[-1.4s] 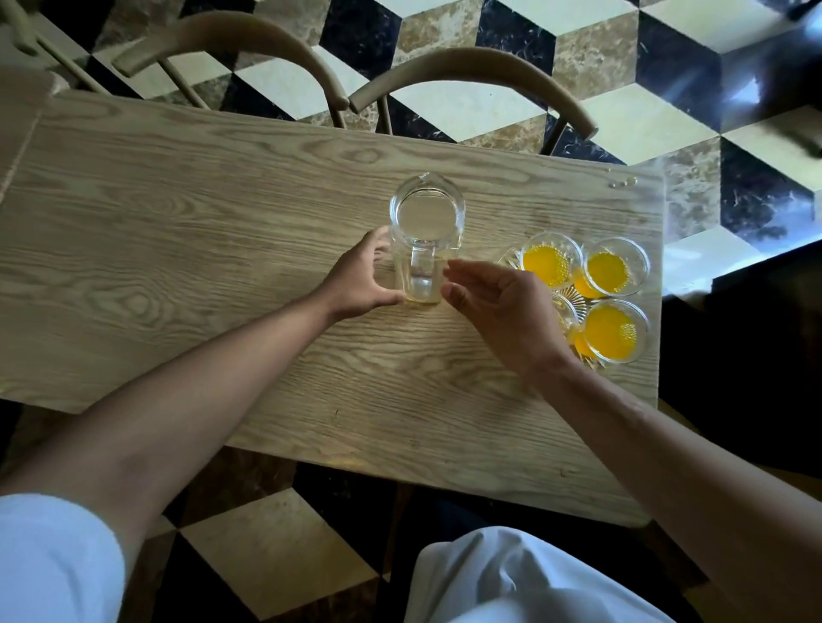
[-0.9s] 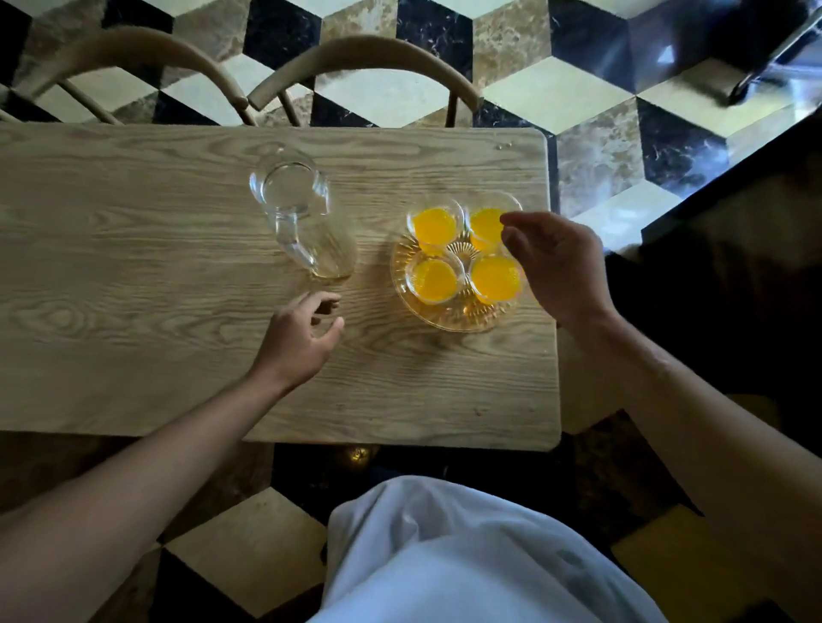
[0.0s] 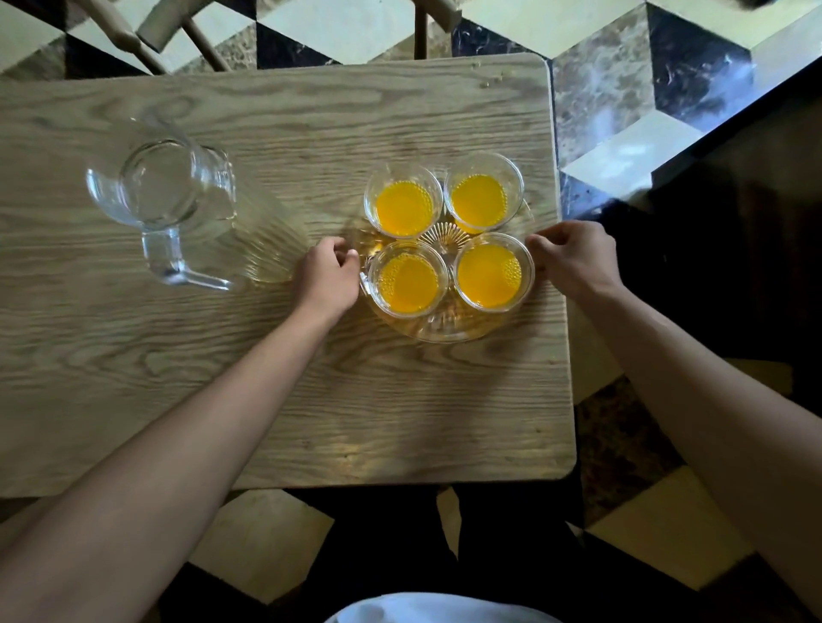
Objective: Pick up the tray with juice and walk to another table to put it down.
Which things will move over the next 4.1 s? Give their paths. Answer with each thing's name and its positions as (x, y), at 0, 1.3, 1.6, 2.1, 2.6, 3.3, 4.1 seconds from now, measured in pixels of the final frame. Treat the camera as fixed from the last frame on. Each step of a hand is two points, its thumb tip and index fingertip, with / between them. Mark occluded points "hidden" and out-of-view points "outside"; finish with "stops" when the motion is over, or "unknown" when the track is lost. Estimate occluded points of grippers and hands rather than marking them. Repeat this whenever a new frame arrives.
clear glass tray with four cups of orange juice: (444, 251) (448, 257) (451, 267) (448, 298) (407, 386) (274, 542) outside
left hand: (351, 250)/(341, 242) (362, 254)/(361, 261) (355, 273)/(368, 273) (359, 311)/(359, 318) (336, 433)/(339, 455) outside outside
right hand: (530, 235)/(529, 246) (525, 240)/(530, 245) (530, 247)/(532, 254) (528, 273)/(532, 280) (482, 333)/(481, 342) (288, 459)/(292, 453) outside

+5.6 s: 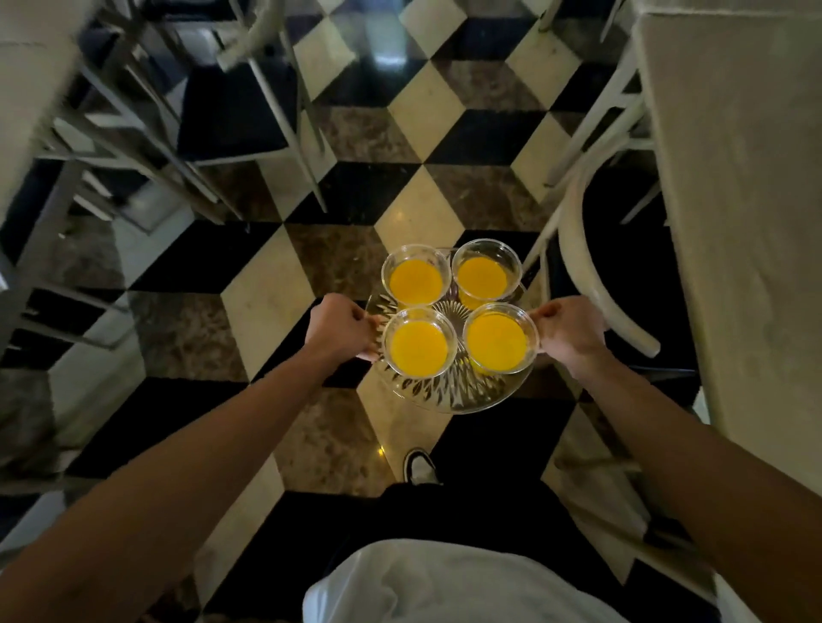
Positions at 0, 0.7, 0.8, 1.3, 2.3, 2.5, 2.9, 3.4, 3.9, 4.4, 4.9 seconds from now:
clear glass tray with four cups of orange juice: (452, 329) (459, 115) (466, 90) outside outside outside outside outside outside outside outside
left hand: (362, 324)/(366, 340) (383, 114)/(392, 118) (393, 92)/(400, 94) outside outside outside outside outside outside outside outside
right hand: (527, 323)/(524, 326) (515, 108)/(514, 102) (521, 87)/(519, 81) outside outside outside outside outside outside outside outside

